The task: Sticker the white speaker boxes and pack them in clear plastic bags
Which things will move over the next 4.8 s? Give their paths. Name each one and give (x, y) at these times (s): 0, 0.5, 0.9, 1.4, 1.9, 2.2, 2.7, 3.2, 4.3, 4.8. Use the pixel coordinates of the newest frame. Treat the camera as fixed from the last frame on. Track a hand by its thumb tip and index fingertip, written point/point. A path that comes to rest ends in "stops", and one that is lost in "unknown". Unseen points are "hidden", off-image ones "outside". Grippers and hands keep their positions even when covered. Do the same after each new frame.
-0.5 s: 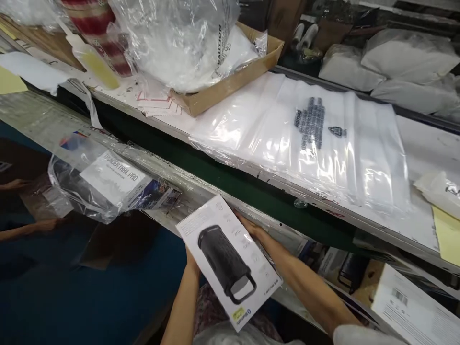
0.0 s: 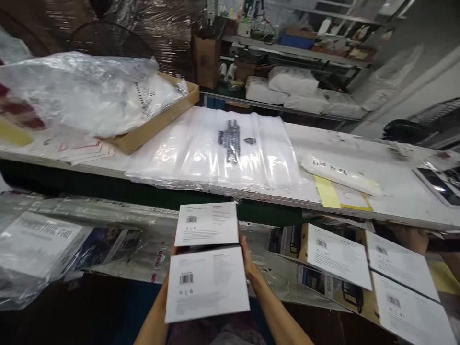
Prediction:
yellow sticker sheet: (327, 192) (327, 192) (324, 189) (316, 195) (312, 201) (312, 199) (313, 196) (314, 198) (314, 211) (326, 200)

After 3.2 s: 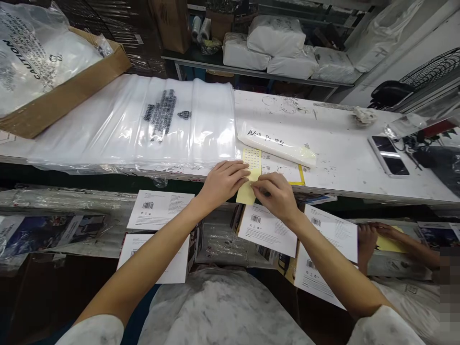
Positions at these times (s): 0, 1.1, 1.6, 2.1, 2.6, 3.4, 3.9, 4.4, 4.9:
yellow sticker sheet: (249, 176) (247, 190) (261, 178) stops
left hand: (248, 179)/(251, 174) (248, 180)/(247, 176) (258, 183)/(255, 170) (257, 181)/(255, 170) (129, 206)/(132, 191) (149, 202)/(151, 188) (152, 201)/(154, 187) (151, 201)/(153, 187) (51, 188)/(69, 183)
right hand: (256, 183)/(254, 186) (254, 180)/(248, 172) (275, 159)/(292, 120) (276, 167)/(295, 124) (152, 223)/(149, 210) (151, 215)/(146, 208) (139, 240)/(141, 238) (144, 263)/(142, 266) (153, 253)/(150, 253)

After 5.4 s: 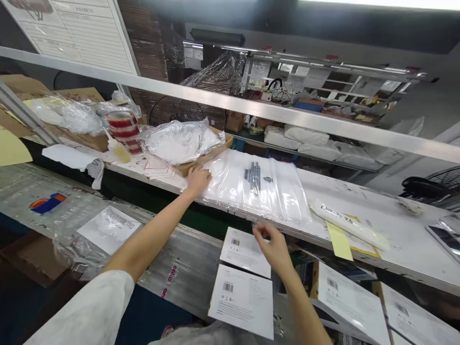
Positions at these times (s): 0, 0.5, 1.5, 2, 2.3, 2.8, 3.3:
clear plastic bag with warning print: (250, 184) (249, 183) (247, 188) (288, 220) (297, 275) outside outside
left hand: (210, 176)/(211, 177) (208, 165)/(210, 165) (227, 206)/(237, 206) (238, 212)/(242, 206) (230, 200)/(230, 189) outside/(266, 298) outside
right hand: (253, 230)/(251, 231) (258, 199)/(257, 199) (256, 207)/(248, 201) (375, 226)/(360, 214) unknown

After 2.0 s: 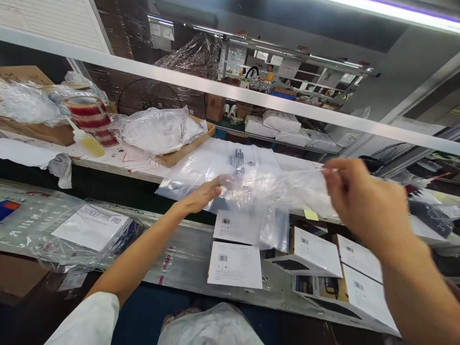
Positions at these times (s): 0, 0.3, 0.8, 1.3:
clear plastic bag with warning print: (270, 195) (279, 235) (302, 334) outside
left hand: (227, 190)/(231, 186) (218, 184)/(217, 174) (265, 314)/(256, 255) outside

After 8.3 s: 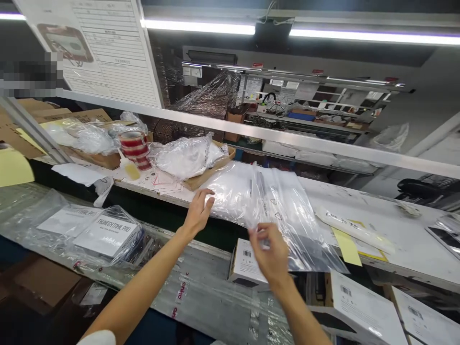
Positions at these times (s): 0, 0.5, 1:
clear plastic bag with warning print: (277, 216) (274, 300) (298, 341)
left hand: (218, 200)/(219, 196) (234, 283)/(237, 289) (230, 248)/(228, 247)
right hand: (253, 226)/(256, 236) (264, 293)/(255, 274) (292, 298)/(283, 286)

